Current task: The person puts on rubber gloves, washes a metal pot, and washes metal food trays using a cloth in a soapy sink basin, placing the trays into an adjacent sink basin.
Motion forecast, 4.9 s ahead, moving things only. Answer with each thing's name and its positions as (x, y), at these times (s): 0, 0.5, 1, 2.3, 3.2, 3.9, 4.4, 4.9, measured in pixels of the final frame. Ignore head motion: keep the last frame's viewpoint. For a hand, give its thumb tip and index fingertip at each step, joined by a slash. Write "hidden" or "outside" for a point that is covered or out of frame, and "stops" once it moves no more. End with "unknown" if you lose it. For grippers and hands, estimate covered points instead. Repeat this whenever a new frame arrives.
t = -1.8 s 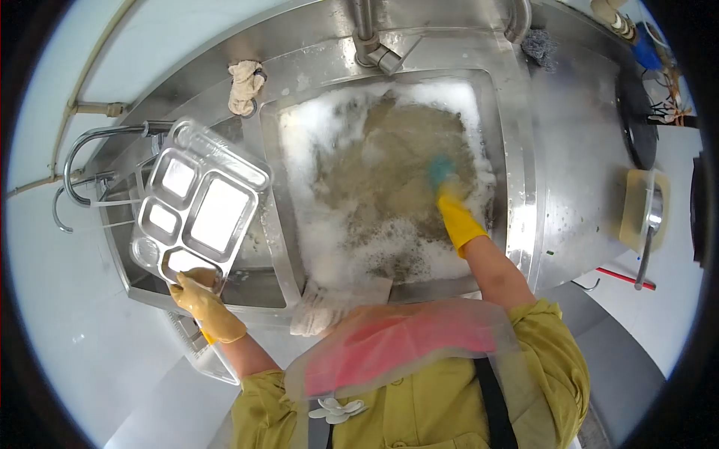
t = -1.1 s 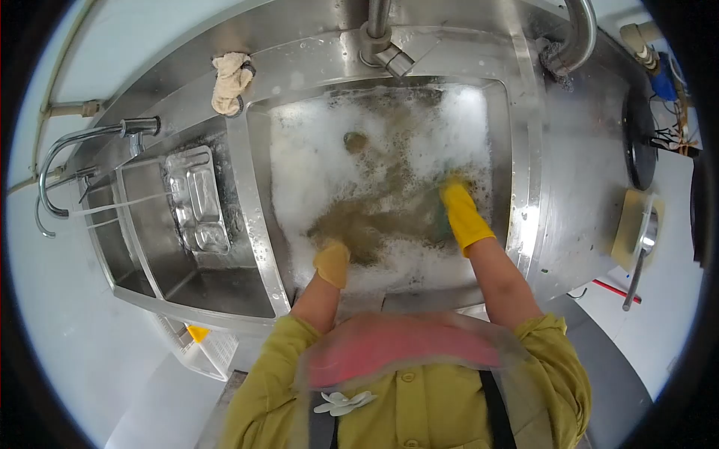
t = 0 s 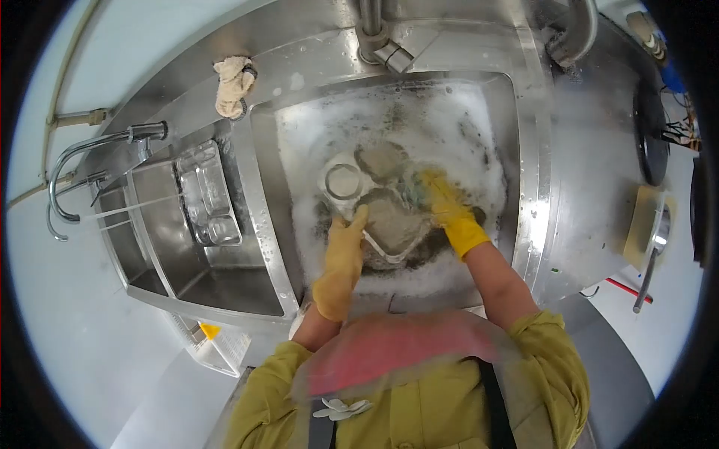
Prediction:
blue cleaning cloth: (419, 191) (365, 167) (375, 200) (376, 147) (429, 124) (467, 200) (445, 184) (449, 160)
metal compartment food tray: (384, 202) (384, 211) (375, 191) (377, 218) (392, 202) (361, 281) (205, 234) (224, 225)
left hand: (364, 210)/(359, 212) (381, 210)/(377, 209) (361, 204)/(358, 204) (376, 260)/(391, 247) (386, 242)/(400, 230) (297, 258)/(295, 234) (170, 284)/(163, 283) (349, 208)/(345, 206)
right hand: (421, 195)/(416, 172) (382, 157)/(361, 137) (386, 200)/(381, 182) (396, 158)/(384, 139) (412, 149)/(417, 135) (466, 186)/(466, 176) (450, 163)/(460, 159) (462, 153)/(471, 154)

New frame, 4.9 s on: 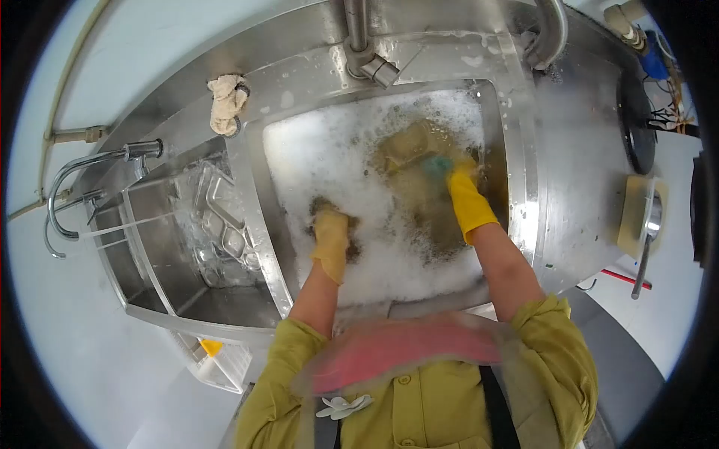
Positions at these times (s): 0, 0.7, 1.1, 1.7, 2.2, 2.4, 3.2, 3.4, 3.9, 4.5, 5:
blue cleaning cloth: (438, 167) (434, 174) (342, 158) (361, 209) (463, 142) (424, 170) (433, 208) (405, 235) (458, 180) (443, 179) (445, 176)
metal compartment food tray: hidden (376, 199) (373, 209) (377, 213) (372, 224) (386, 242) (385, 223) (381, 223) (263, 249) (224, 223) (224, 223)
left hand: (343, 220)/(339, 218) (374, 216)/(362, 213) (367, 212)/(361, 203) (354, 213)/(351, 213) (322, 279)/(318, 259) (379, 282)/(394, 270) (386, 248)/(395, 230) (380, 253)/(388, 234) (200, 296)/(186, 275) (292, 236)/(285, 227) (339, 263)/(335, 261)
right hand: (450, 160)/(459, 160) (420, 190)/(426, 169) (362, 163)/(353, 142) (384, 212)/(376, 198) (460, 137)/(462, 121) (426, 188)/(414, 160) (430, 222)/(426, 195) (421, 238)/(410, 219) (454, 197)/(454, 181) (443, 202)/(447, 191) (438, 191)/(445, 183)

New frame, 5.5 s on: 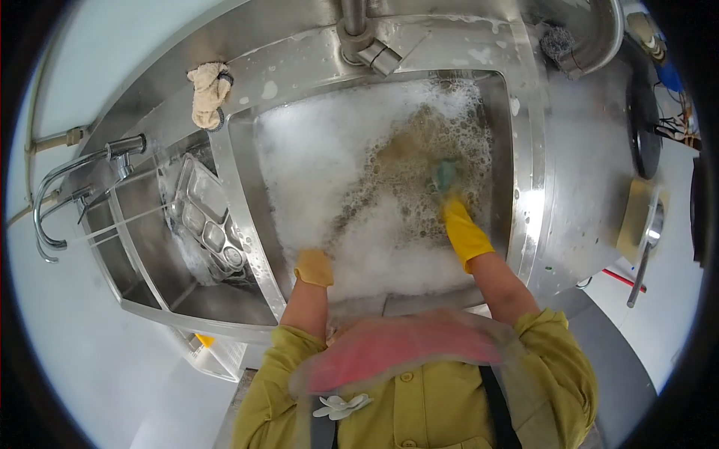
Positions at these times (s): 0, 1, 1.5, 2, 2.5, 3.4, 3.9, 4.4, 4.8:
blue cleaning cloth: (446, 176) (431, 195) (415, 159) (353, 189) (401, 189) (476, 146) (400, 204) (419, 172) (390, 214)
metal compartment food tray: hidden hidden (385, 205) (370, 205) (379, 187) (342, 205) (382, 242) (380, 224) (391, 220)
left hand: (327, 260)/(322, 252) (336, 219)/(328, 219) (372, 213)/(362, 213) (329, 195)/(365, 179) (329, 190)/(345, 182) (304, 264)/(291, 252) (387, 288)/(402, 276) (376, 265)/(388, 249) (378, 251)/(390, 234)
right hand: (439, 193)/(448, 187) (431, 184)/(432, 169) (418, 169)/(421, 147) (359, 202)/(351, 176) (406, 197)/(409, 182) (480, 134)/(473, 115) (404, 225)/(382, 210) (419, 177)/(419, 158) (411, 211)/(394, 187)

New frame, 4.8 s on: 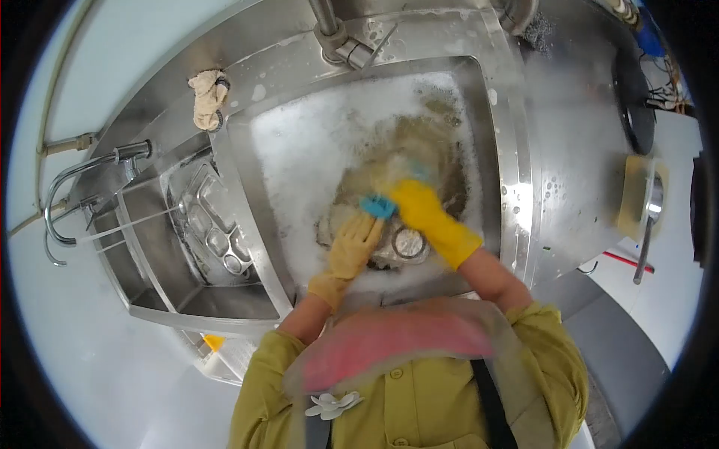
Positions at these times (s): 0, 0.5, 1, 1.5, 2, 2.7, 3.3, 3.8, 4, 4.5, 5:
blue cleaning cloth: (382, 204) (439, 139) (445, 159) hidden hidden (420, 200) (440, 178) (379, 152) (426, 167) (414, 213) (470, 137)
metal compartment food tray: (384, 211) (234, 195) (212, 222) stops
metal compartment food tray: hidden hidden hidden hidden hidden (367, 189) (377, 187) (373, 183) (372, 182) (361, 195) (372, 208)
left hand: (372, 240)/(382, 222) (191, 264)/(181, 258) (217, 261)/(204, 257) (329, 224)/(318, 216) (336, 213)/(325, 204) (346, 200)/(342, 205) (354, 202)/(351, 204) (336, 192)/(347, 187) (330, 190)/(343, 186) (346, 203)/(344, 205) (318, 258)/(314, 237)
right hand: (402, 200)/(384, 178) (439, 159)/(444, 149) (439, 174)/(442, 167) (445, 194)/(444, 187) (432, 167)/(431, 157) (417, 196)/(414, 182) (435, 187)/(436, 170) (392, 163)/(388, 138) (420, 176)/(417, 159) (420, 200)/(424, 183) (478, 118)/(463, 120)

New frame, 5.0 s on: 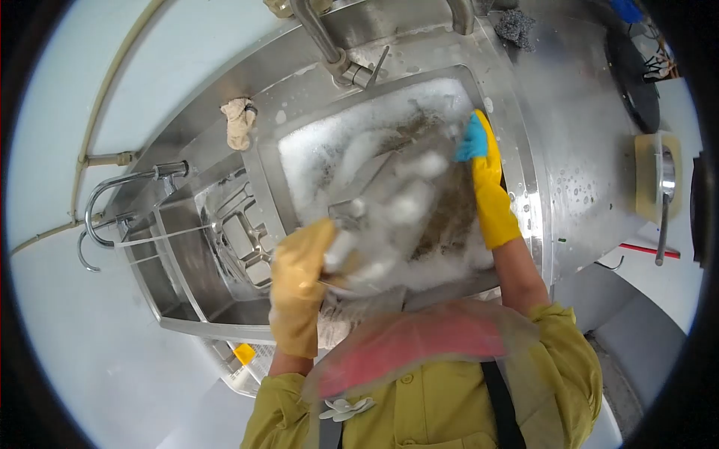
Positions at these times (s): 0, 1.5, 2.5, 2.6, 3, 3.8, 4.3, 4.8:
blue cleaning cloth: (472, 140) (447, 168) (447, 182) (447, 181) (450, 186) (439, 168) (459, 174) (461, 181)
metal compartment food tray: (388, 213) (388, 218) (238, 236) stops
metal compartment food tray: hidden hidden hidden hidden hidden (405, 189) (442, 203) (427, 202)
metal compartment food tray: hidden hidden hidden hidden hidden hidden (419, 212) (381, 190)
left hand: (333, 248)/(330, 228) (365, 249)/(368, 226) (333, 217)/(330, 209) (353, 210)/(347, 206) (347, 206)/(350, 204) (384, 193)/(381, 170) (417, 197)/(387, 149) (411, 198)/(416, 188)
right hand: (476, 122)/(464, 126) (459, 171)/(460, 152) (442, 171)/(438, 172) (440, 173)/(438, 175) (441, 179)/(444, 185) (432, 183)/(438, 165) (444, 185)/(449, 174) (455, 191)/(448, 179)

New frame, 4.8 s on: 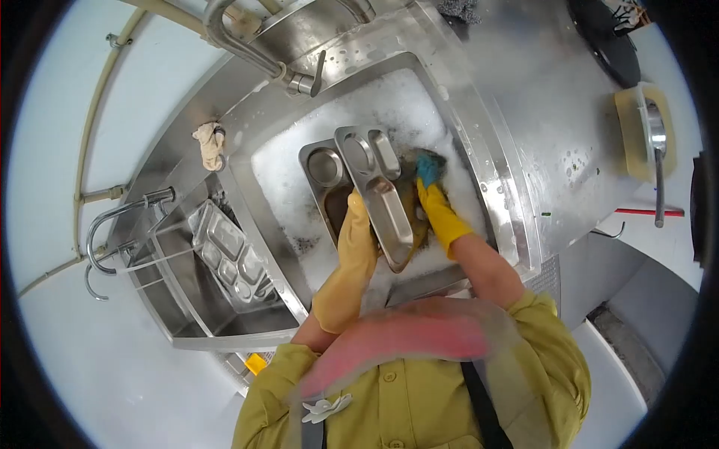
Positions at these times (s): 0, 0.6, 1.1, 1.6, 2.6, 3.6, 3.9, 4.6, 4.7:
blue cleaning cloth: (428, 169) (409, 155) (349, 180) (366, 207) (352, 211) (404, 160) (436, 167) (437, 174) hidden
metal compartment food tray: (381, 196) (366, 198) (359, 202) (370, 197) (374, 236) (353, 217) (219, 243) (225, 240) (225, 240)
left hand: (361, 195)/(371, 184) (333, 201)/(332, 199) (336, 206)/(346, 204) (347, 220)/(352, 224) (362, 265)/(373, 252) (303, 258)/(302, 237) (195, 304)/(191, 301) (342, 215)/(345, 218) (341, 227)/(341, 227)
right hand: (422, 181)/(415, 169) (406, 167)/(410, 144) (362, 185)/(357, 164) (365, 216)/(356, 204) (354, 238)/(328, 224) (412, 159)/(406, 144) (437, 179)/(436, 166) (425, 184)/(423, 174) (425, 185)/(424, 175)

